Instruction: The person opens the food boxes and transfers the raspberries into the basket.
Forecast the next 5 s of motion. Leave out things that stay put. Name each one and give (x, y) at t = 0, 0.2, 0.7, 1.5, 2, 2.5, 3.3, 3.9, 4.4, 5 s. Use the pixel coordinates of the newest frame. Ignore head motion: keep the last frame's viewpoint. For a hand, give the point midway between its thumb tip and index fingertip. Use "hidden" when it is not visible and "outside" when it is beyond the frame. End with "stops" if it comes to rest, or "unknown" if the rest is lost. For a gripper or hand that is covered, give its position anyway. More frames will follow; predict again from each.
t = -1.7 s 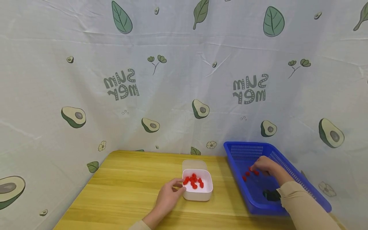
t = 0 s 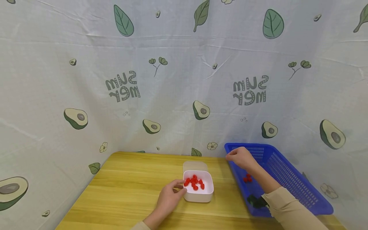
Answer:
right hand: (234, 159) (229, 162) (218, 168) (201, 177) (195, 180) (193, 182) (192, 183) stops

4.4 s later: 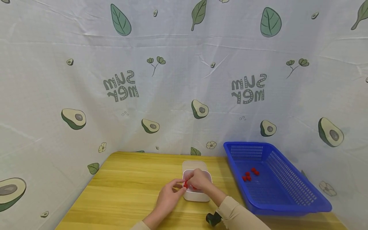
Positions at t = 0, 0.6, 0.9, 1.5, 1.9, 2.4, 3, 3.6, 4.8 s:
red raspberry: (186, 183) (186, 182) (186, 182) (186, 180) (188, 175) (196, 169) (208, 163) (223, 157) (250, 163)
right hand: (193, 185) (193, 185) (193, 184) (192, 182) (195, 178) (203, 171) (216, 164) (231, 159) (259, 166)

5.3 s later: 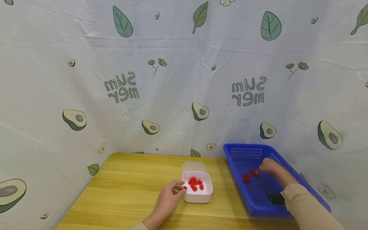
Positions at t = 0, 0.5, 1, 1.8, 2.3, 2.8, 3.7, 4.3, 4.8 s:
red raspberry: (259, 171) (260, 179) (253, 183) stops

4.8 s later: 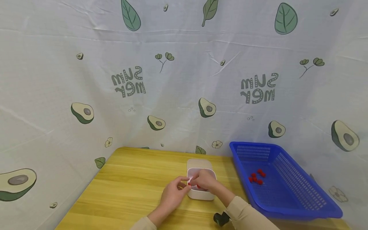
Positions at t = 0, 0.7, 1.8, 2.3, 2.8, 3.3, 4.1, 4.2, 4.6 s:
red raspberry: (190, 184) (190, 185) (190, 181) (196, 173) (208, 167) (221, 161) (242, 158) (244, 159) (253, 162)
right hand: (196, 186) (197, 188) (198, 183) (205, 175) (217, 168) (230, 162) (253, 160) (254, 160) (264, 165)

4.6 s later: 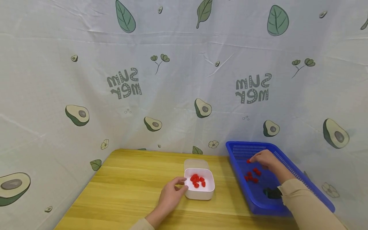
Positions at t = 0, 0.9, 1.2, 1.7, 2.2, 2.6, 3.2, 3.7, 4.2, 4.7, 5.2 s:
red raspberry: (249, 161) (258, 168) (260, 177) stops
right hand: (259, 164) (269, 169) (259, 167) (241, 161) (229, 161) (219, 167) (206, 178) (203, 190) (201, 193) (199, 189) (206, 187)

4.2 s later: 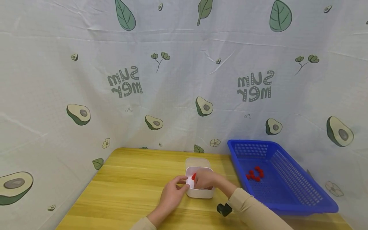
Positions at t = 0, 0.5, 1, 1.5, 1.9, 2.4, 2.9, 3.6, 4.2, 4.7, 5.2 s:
right hand: (203, 191) (201, 188) (208, 185) (210, 182) (210, 181) (205, 181) (203, 181) (201, 180) stops

